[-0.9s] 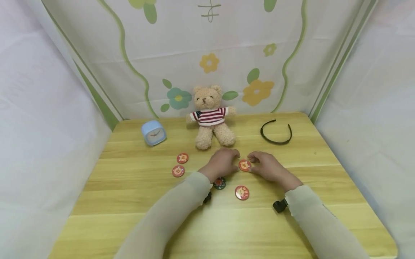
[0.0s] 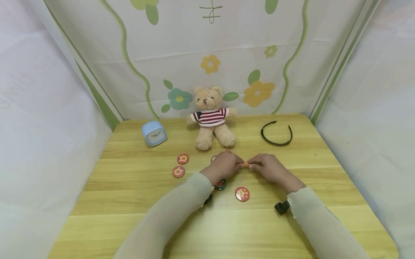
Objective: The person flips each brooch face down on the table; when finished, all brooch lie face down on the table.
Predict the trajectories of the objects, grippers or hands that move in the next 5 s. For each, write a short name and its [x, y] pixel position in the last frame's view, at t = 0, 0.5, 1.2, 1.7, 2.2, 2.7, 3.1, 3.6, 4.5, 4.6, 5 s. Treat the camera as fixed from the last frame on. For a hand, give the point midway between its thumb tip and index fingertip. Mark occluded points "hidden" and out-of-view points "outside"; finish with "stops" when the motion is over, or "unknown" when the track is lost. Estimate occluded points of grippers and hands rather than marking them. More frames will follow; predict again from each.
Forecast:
red brooch with yellow figure: [246, 165] [246, 164] [247, 165] [250, 168] [267, 171] [277, 171] stops
red brooch with star pattern: [242, 194] [242, 194] [242, 194] [242, 194] [242, 194] [242, 194] [242, 194] [243, 194] [252, 170] stops
left hand: [245, 167] [243, 164] [244, 163] [246, 172] [261, 174] [270, 172] [254, 180] [241, 198] [253, 172] stops
right hand: [249, 165] [248, 164] [249, 166] [252, 168] [271, 172] [281, 172] [281, 172] [282, 172] [282, 172] [281, 171] [267, 170]

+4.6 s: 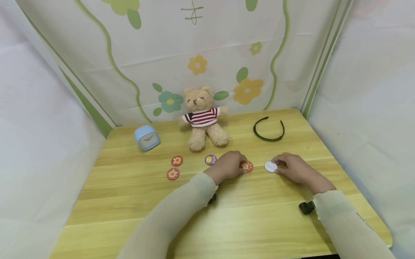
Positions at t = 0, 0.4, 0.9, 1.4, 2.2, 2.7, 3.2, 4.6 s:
dark green brooch: [215, 184] [215, 184] [215, 184] [215, 184] [215, 184] [215, 184] [214, 182] [230, 169]
left hand: [247, 168] [248, 168] [247, 169] [244, 164] [246, 168] [231, 164] [213, 185] [231, 171]
right hand: [274, 167] [259, 166] [250, 167] [250, 164] [253, 166] [253, 165] [253, 165] [231, 171]

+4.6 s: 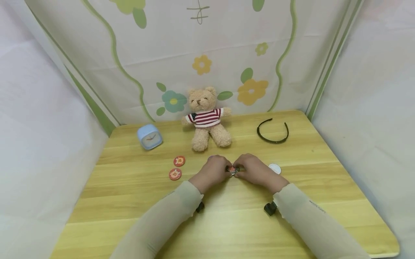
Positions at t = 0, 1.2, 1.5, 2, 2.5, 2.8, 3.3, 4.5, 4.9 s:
purple brooch: hidden hidden hidden [215, 160] [213, 162] [213, 169] [213, 170] [213, 167] [214, 170]
left hand: [234, 173] [230, 172] [230, 171] [217, 161] [213, 164] [213, 170] [213, 171] [210, 167] [210, 172]
right hand: [234, 173] [235, 168] [235, 168] [235, 168] [235, 168] [236, 168] [219, 171] [214, 167] [215, 169]

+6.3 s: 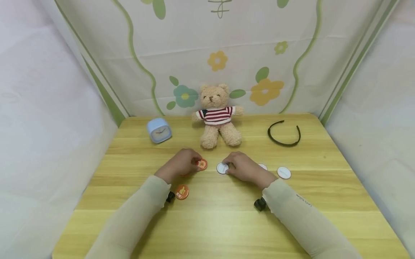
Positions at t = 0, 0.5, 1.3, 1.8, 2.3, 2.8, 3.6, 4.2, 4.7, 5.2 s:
left hand: [200, 165] [206, 170] [203, 166] [203, 166] [202, 166] [203, 171] [178, 168] [186, 168] [185, 168] [183, 163]
right hand: [224, 168] [212, 171] [206, 164] [205, 165] [205, 168] [204, 171] [205, 170] [193, 169] [187, 170] [187, 162]

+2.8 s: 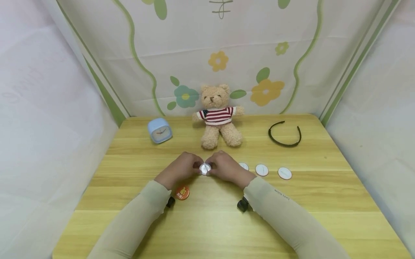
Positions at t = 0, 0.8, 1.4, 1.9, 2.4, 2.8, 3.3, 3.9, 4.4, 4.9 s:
orange brooch with yellow figure: [183, 193] [183, 193] [183, 193] [183, 193] [183, 193] [183, 193] [183, 193] [183, 192] [171, 172] [171, 168]
left hand: [204, 172] [179, 169] [186, 169] [186, 168] [184, 163] [184, 165] [184, 169] [182, 194] [169, 172] [168, 168]
right hand: [205, 171] [206, 170] [194, 169] [187, 171] [188, 162] [189, 167] [188, 170] [189, 169] [189, 169] [180, 166]

